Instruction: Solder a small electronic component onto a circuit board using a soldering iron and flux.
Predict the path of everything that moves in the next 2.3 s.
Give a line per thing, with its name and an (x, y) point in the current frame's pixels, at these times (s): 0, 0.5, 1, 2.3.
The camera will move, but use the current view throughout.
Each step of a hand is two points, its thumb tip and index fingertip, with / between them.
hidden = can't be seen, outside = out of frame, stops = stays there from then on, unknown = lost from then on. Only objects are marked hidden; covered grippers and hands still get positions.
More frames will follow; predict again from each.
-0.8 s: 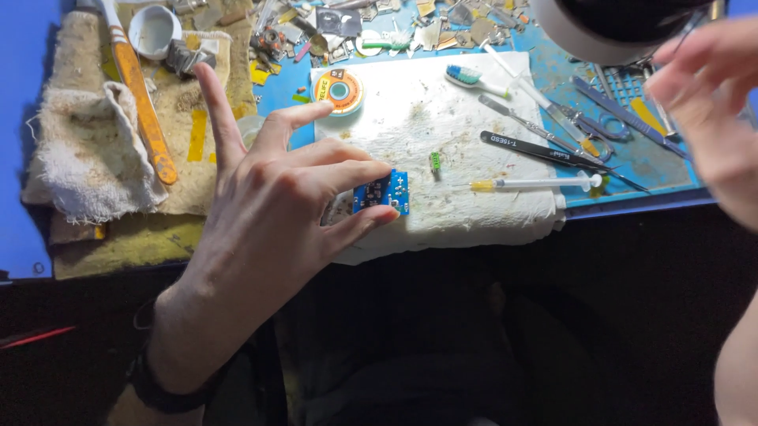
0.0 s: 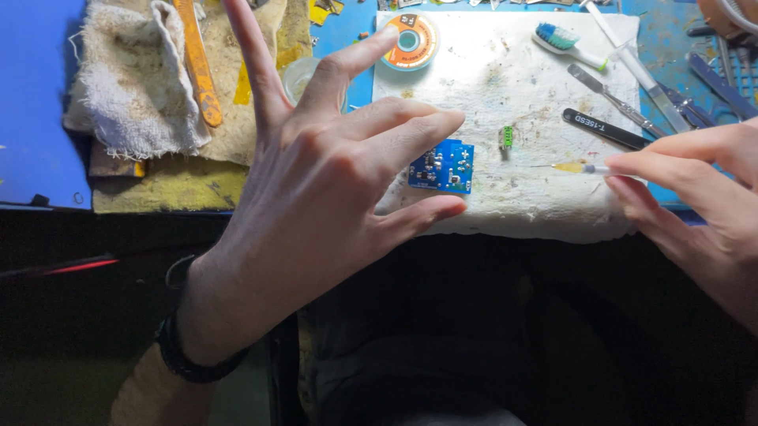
thin syringe with yellow needle hub: (622, 172) (613, 159) (605, 147) (525, 141)
black flux tube: hidden (336, 185) (363, 176) (360, 165)
left hand: (476, 207)/(454, 123) (247, 94)/(215, 47) (391, 179)/(364, 148) (384, 159)/(393, 129)

